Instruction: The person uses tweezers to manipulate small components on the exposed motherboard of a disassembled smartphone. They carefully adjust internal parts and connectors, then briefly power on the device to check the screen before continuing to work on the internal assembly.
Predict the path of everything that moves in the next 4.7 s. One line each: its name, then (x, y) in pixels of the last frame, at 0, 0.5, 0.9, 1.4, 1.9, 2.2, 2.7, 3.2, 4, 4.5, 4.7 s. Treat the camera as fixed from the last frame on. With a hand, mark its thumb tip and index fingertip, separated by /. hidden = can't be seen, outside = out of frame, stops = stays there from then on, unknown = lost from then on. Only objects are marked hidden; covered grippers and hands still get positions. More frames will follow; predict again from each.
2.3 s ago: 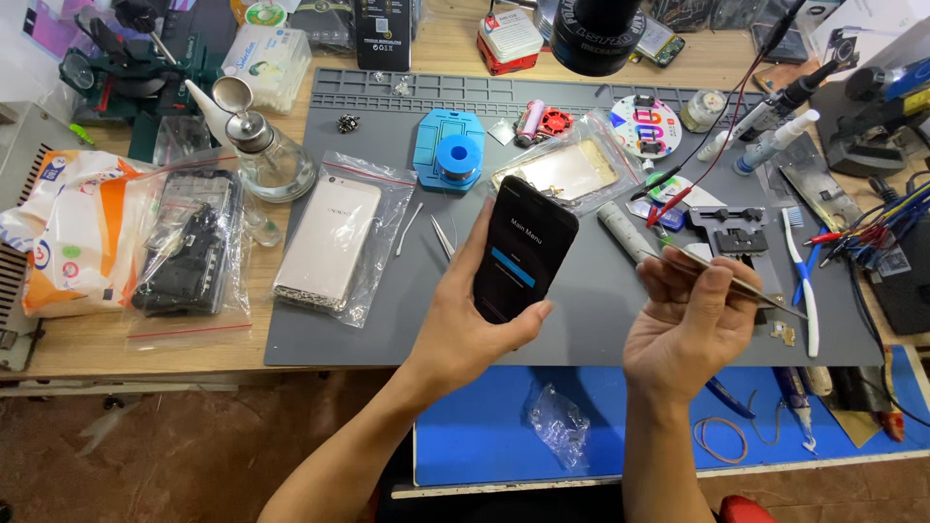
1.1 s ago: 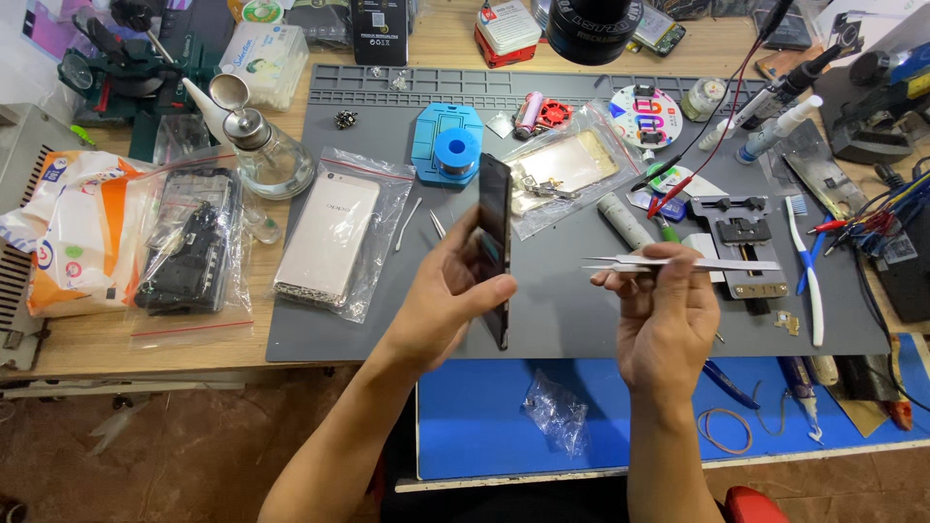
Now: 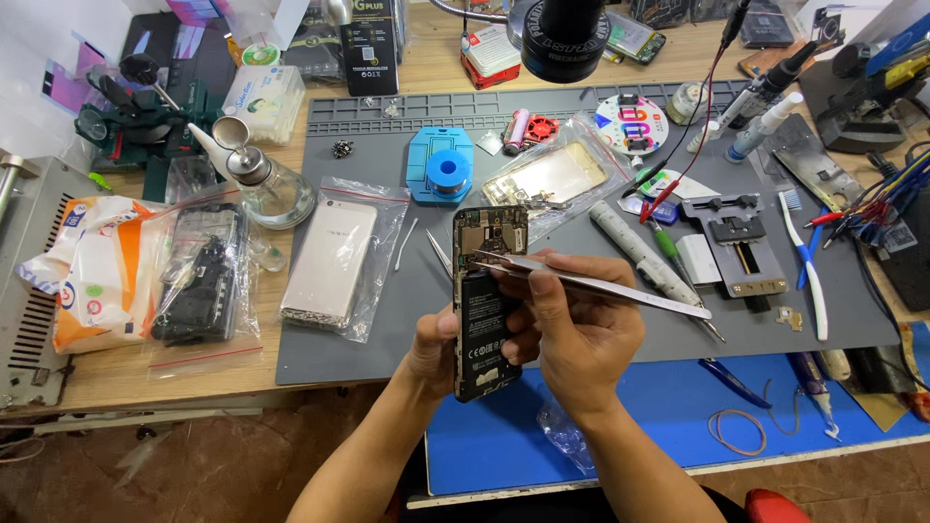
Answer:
black smartphone with exposed back: (490, 302) (489, 303) (491, 303) (495, 304) (503, 302) (496, 270) (473, 249) (497, 283) (491, 304) stops
long silver tweezers: (596, 285) (593, 284) (594, 285) (601, 280) (613, 269) (718, 293) (709, 285) (679, 295) (598, 295) stops
left hand: (452, 327)/(518, 288) (455, 326)/(514, 289) (463, 328)/(523, 286) (465, 329)/(522, 290) (485, 335)/(542, 281) (519, 306)/(489, 214) (501, 288)/(414, 200) (504, 317)/(512, 227) (459, 333)/(541, 265) stops
right hand: (551, 272)/(563, 267) (546, 269)/(559, 264) (549, 272)/(562, 266) (557, 270)/(567, 264) (564, 260)/(573, 259) (693, 274)/(693, 268) (685, 264)/(687, 258) (641, 284)/(643, 273) (547, 281)/(559, 273) (530, 280)/(547, 273) (536, 280)/(552, 274)

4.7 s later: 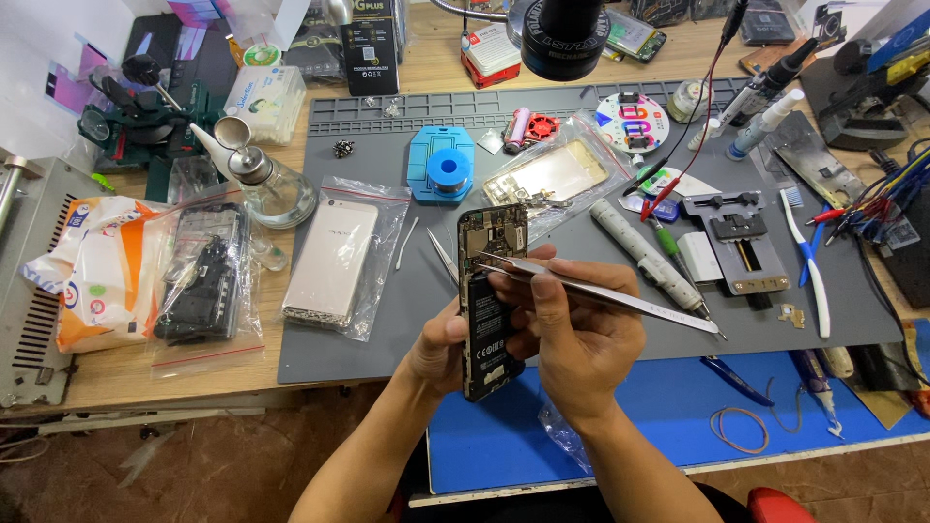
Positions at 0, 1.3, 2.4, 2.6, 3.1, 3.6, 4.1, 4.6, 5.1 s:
black smartphone with exposed back: (491, 302) (500, 302) (470, 242) (473, 243) (486, 279) (487, 293) stops
long silver tweezers: (597, 292) (619, 290) (707, 293) (702, 291) (667, 292) (597, 283) (590, 280) stops
left hand: (462, 330)/(545, 260) (482, 342)/(548, 261) (495, 283)/(410, 196) (496, 284)/(412, 198) (489, 304)/(509, 224) (470, 313)/(535, 242) (465, 311)/(537, 240) stops
right hand: (537, 276)/(553, 270) (557, 275)/(575, 274) (678, 263)/(684, 262) (671, 264)/(677, 261) (624, 277)/(632, 264) (545, 274)/(556, 264) (534, 271)/(548, 261) stops

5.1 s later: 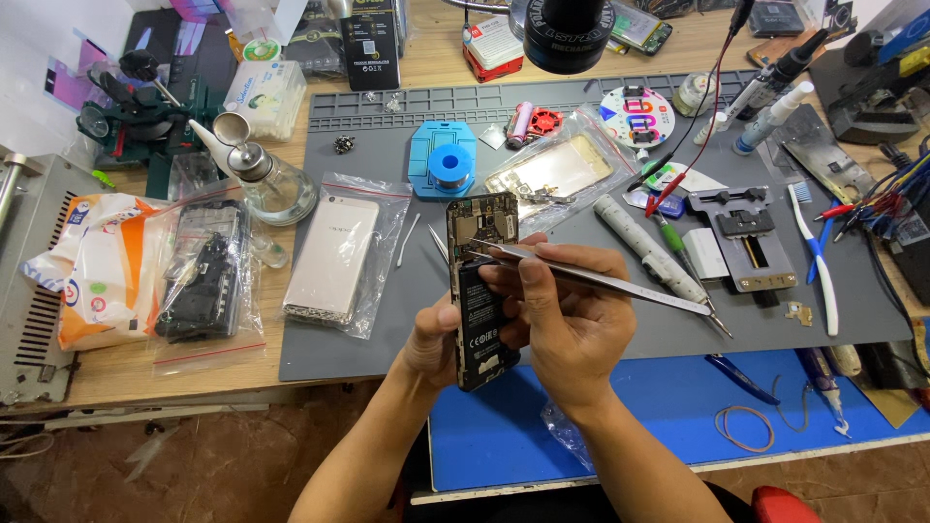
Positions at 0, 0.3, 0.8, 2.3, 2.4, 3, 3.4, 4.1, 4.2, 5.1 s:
black smartphone with exposed back: (484, 291) (483, 291) (487, 293) (449, 233) (453, 234) (477, 279) (491, 301) stops
long silver tweezers: (590, 278) (592, 278) (600, 279) (680, 281) (677, 281) (684, 294) (638, 283) (605, 280) (604, 279) (600, 274)
left hand: (462, 308)/(535, 238) (464, 311)/(533, 238) (468, 316)/(539, 237) (477, 270)/(389, 183) (480, 270)/(391, 184) (478, 312)/(500, 224) (464, 329)/(547, 249) (464, 324)/(513, 296) (463, 322)/(521, 293) (461, 319)/(510, 293)
right hand: (531, 266)/(545, 257) (531, 266)/(546, 258) (535, 268)/(550, 260) (639, 258)/(647, 254) (636, 258)/(644, 253) (641, 278)/(648, 263) (586, 277)/(589, 266) (548, 272)/(557, 262) (548, 271)/(553, 259) (541, 264)/(551, 256)

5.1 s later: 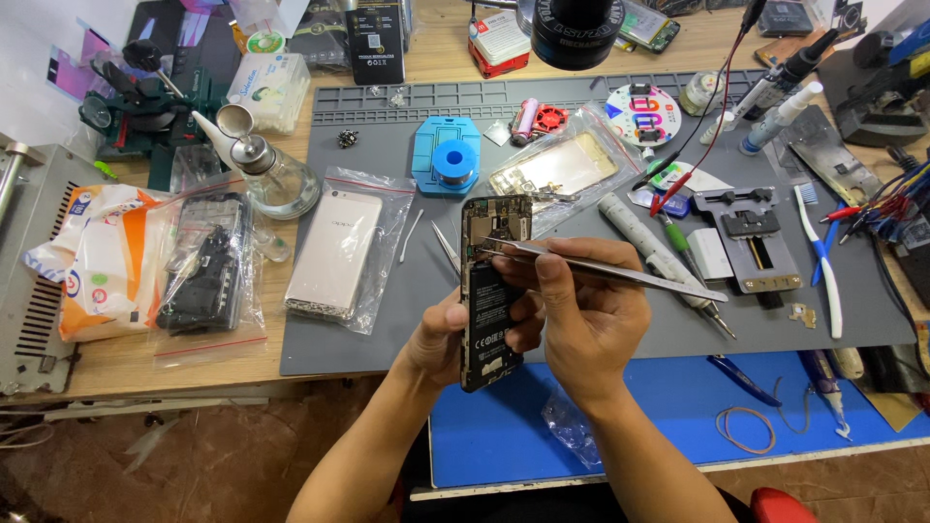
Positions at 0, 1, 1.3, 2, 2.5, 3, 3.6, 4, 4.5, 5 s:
black smartphone with exposed back: (494, 292) (499, 293) (484, 254) (463, 231) (457, 183) (476, 212) (469, 229) stops
long silver tweezers: (607, 270) (616, 266) (692, 275) (681, 264) (609, 160) (623, 151) (571, 162) stops
left hand: (466, 314)/(516, 289) (480, 320)/(530, 289) (507, 285)/(483, 203) (492, 265)/(398, 184) (486, 220)/(395, 143) (457, 219)/(496, 161) (438, 244)/(498, 201) stops
right hand: (548, 259)/(559, 252) (563, 257)/(569, 250) (660, 256)/(658, 250) (646, 246)/(647, 244) (575, 153)/(572, 146) (587, 146)/(578, 143) (523, 156)/(521, 155) (518, 154)/(518, 155) stops

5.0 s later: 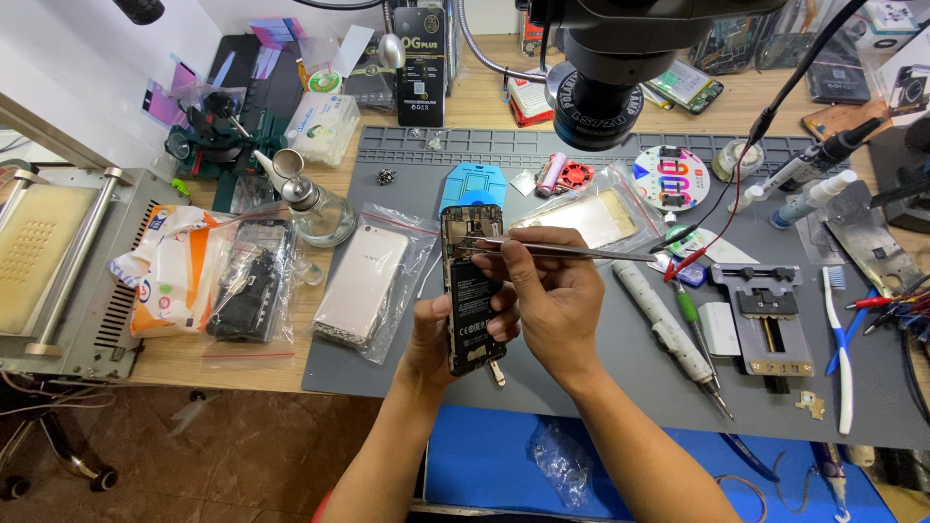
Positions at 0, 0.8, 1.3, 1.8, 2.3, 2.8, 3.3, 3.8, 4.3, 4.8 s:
black smartphone with exposed back: (474, 289) (477, 291) (476, 286) (459, 240) (451, 243) (465, 287) (471, 293) stops
long silver tweezers: (562, 250) (569, 248) (568, 262) (623, 248) (611, 252) (571, 279) (560, 273) stops
left hand: (445, 301)/(501, 267) (457, 308)/(504, 272) (461, 301)/(502, 256) (491, 273)/(416, 207) (484, 274)/(406, 208) (441, 306)/(492, 234) (448, 311)/(492, 274) (444, 315)/(486, 278) stops
right hand: (513, 239)/(518, 235) (519, 237)/(521, 238) (525, 248)/(527, 244) (595, 233)/(594, 227) (577, 238)/(580, 230) (520, 276)/(526, 264) (509, 263)/(515, 255) stops

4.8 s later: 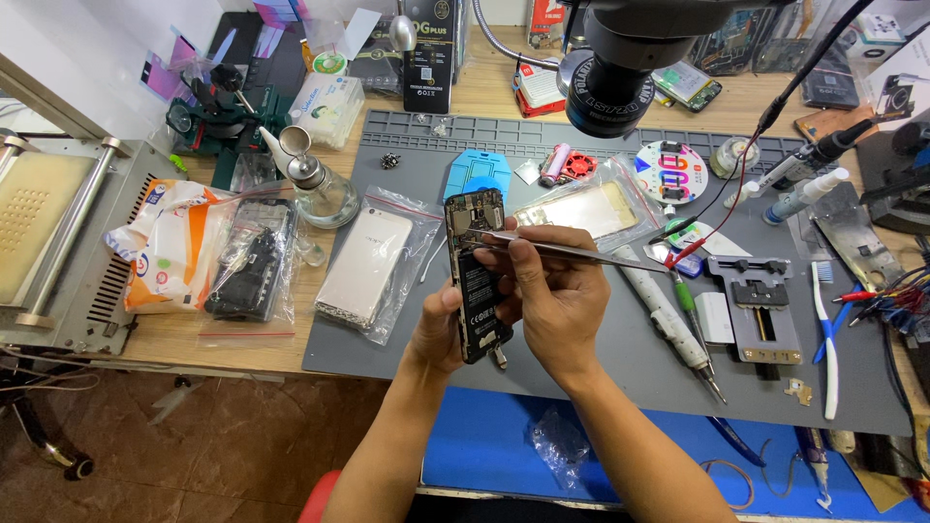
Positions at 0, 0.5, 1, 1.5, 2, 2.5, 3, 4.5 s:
black smartphone with exposed back: (478, 275) (479, 275) (482, 276) (487, 270) (476, 225) (480, 233) (478, 279) (477, 282)
long silver tweezers: (570, 251) (571, 251) (578, 248) (593, 258) (657, 260) (639, 256) (593, 291) (670, 290)
left hand: (454, 292)/(499, 264) (459, 295)/(495, 260) (466, 296)/(508, 240) (483, 293)/(504, 230) (510, 264)/(436, 188) (512, 269)/(438, 195) (447, 298)/(511, 244) (453, 301)/(506, 225)
right hand: (518, 239)/(523, 234) (518, 241)/(525, 236) (525, 242)/(529, 237) (550, 240)/(553, 237) (631, 243)/(635, 238) (611, 241)/(612, 236) (521, 276)/(542, 266) (651, 266)/(631, 261)

